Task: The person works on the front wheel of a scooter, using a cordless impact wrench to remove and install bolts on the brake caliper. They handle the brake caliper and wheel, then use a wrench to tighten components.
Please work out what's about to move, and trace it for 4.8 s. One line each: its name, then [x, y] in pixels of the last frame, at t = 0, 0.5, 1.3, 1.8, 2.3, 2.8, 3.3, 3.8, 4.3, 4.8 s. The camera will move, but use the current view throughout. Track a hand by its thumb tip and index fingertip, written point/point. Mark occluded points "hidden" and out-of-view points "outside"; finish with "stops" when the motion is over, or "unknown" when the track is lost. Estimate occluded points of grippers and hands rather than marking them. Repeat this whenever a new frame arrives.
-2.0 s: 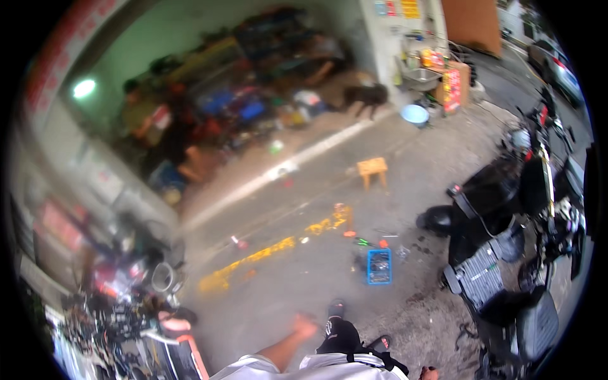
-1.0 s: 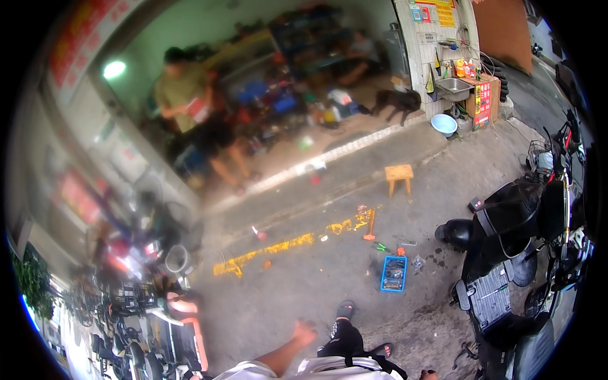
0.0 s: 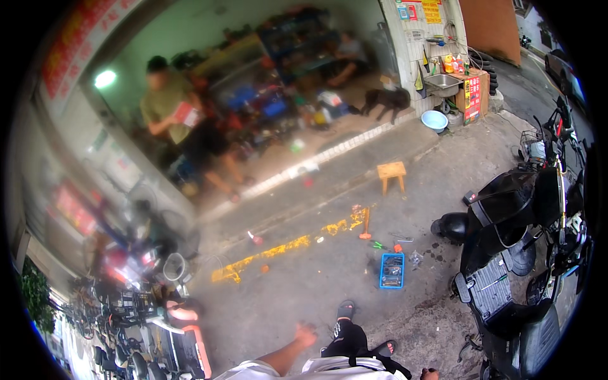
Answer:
right hand: [424, 368]/[427, 370] [422, 369]/[426, 370] [423, 366]/[424, 368] [422, 366]/[423, 369] [423, 363]/[425, 367] [417, 368]/[415, 374] stops

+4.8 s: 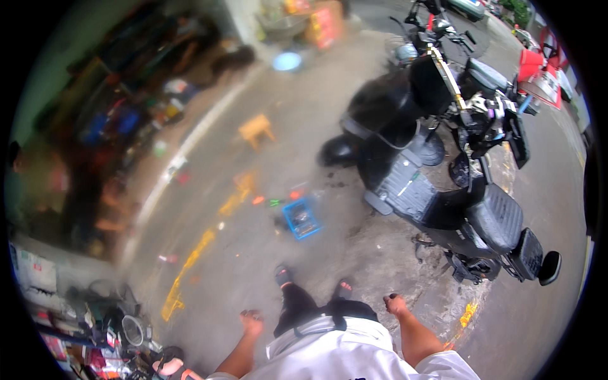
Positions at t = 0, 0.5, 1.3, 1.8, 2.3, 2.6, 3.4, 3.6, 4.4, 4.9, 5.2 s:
black electric scooter: [402, 157] [402, 157] [393, 147] [391, 145] [392, 146] [394, 147] [392, 153] [396, 148] [413, 159] [410, 158] [405, 156]
left hand: [261, 319]/[259, 313] [257, 318]/[254, 312] [260, 313]/[257, 307] [261, 341]/[258, 337] [260, 333]/[256, 328] [260, 337]/[257, 333] [260, 333]/[257, 329] [259, 329]/[257, 325] [257, 321]/[255, 316] stops
right hand: [384, 297]/[385, 301] [492, 169]/[500, 167] [395, 101]/[415, 115] [373, 68]/[384, 75] [373, 66]/[380, 70] [378, 74]/[390, 82] [402, 115]/[408, 115] [416, 136]/[420, 137] [462, 137]/[462, 134] [470, 144]/[469, 141] [452, 128]/[451, 124]

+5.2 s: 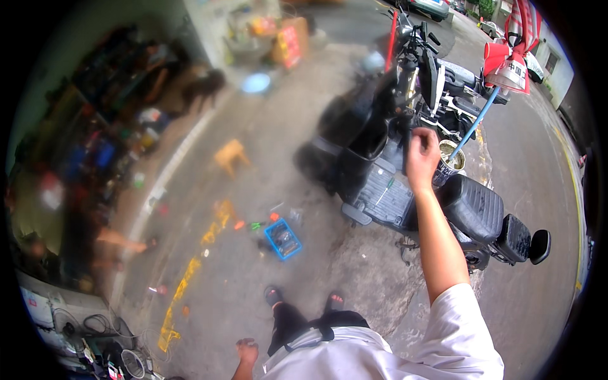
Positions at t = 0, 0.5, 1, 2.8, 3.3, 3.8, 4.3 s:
black electric scooter: [375, 169] [369, 169] [362, 158] hidden [370, 167] stops
left hand: [256, 345]/[253, 340] [255, 343]/[253, 339] [249, 362]/[249, 360] [243, 289]/[248, 286] [241, 285]/[248, 279] [291, 272]/[298, 271] [300, 254]/[306, 251]
right hand: [418, 136]/[416, 133] [346, 96]/[344, 88] [331, 70]/[335, 63] unknown

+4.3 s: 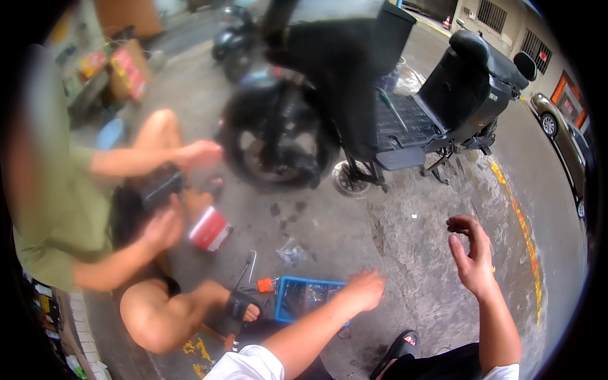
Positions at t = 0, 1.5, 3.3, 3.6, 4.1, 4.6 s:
black electric scooter: [356, 90] [356, 93] [361, 109] stops
left hand: [381, 295]/[380, 283] [319, 333]/[315, 322] [316, 338]/[316, 327] stops
right hand: [450, 242]/[453, 223] [321, 165]/[342, 154] [320, 160]/[337, 150] [321, 160]/[337, 150] unknown

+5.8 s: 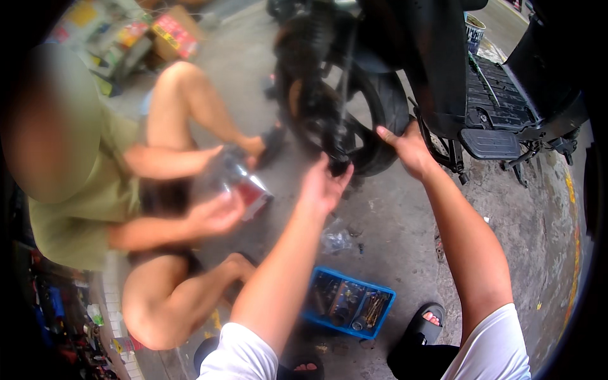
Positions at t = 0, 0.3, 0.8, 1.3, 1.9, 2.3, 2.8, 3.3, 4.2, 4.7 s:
black electric scooter: [432, 62] [430, 59] [435, 63] [433, 59] [433, 53] [433, 55] [433, 52] [431, 44] [433, 47] [433, 50]
dark gray brake caliper with hose: [335, 152] [336, 165] [327, 159] [320, 153] [312, 148] [311, 149] [311, 147] [315, 148] [320, 150] [319, 150]
left hand: [325, 152]/[338, 152] [327, 174]/[342, 176] [333, 193]/[331, 177] [330, 192]/[326, 177] [313, 186]/[314, 173] [310, 186]/[313, 174] [311, 186]/[311, 174] [317, 187]/[309, 173] stops

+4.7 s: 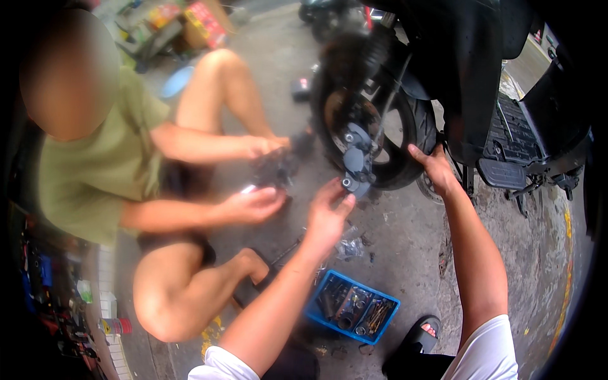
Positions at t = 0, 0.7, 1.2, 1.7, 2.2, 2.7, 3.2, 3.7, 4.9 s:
dark gray brake caliper with hose: [355, 160] [358, 162] [362, 167] [366, 165] [366, 165] [355, 163] [353, 160] [352, 161] [370, 178]
left hand: [351, 197]/[343, 180] [355, 199]/[353, 186] [361, 204]/[356, 187] [359, 207]/[362, 185] [358, 208]/[362, 188] [352, 203]/[343, 179] [346, 199]/[346, 183] [346, 200]/[341, 184] [356, 176]/[367, 176]

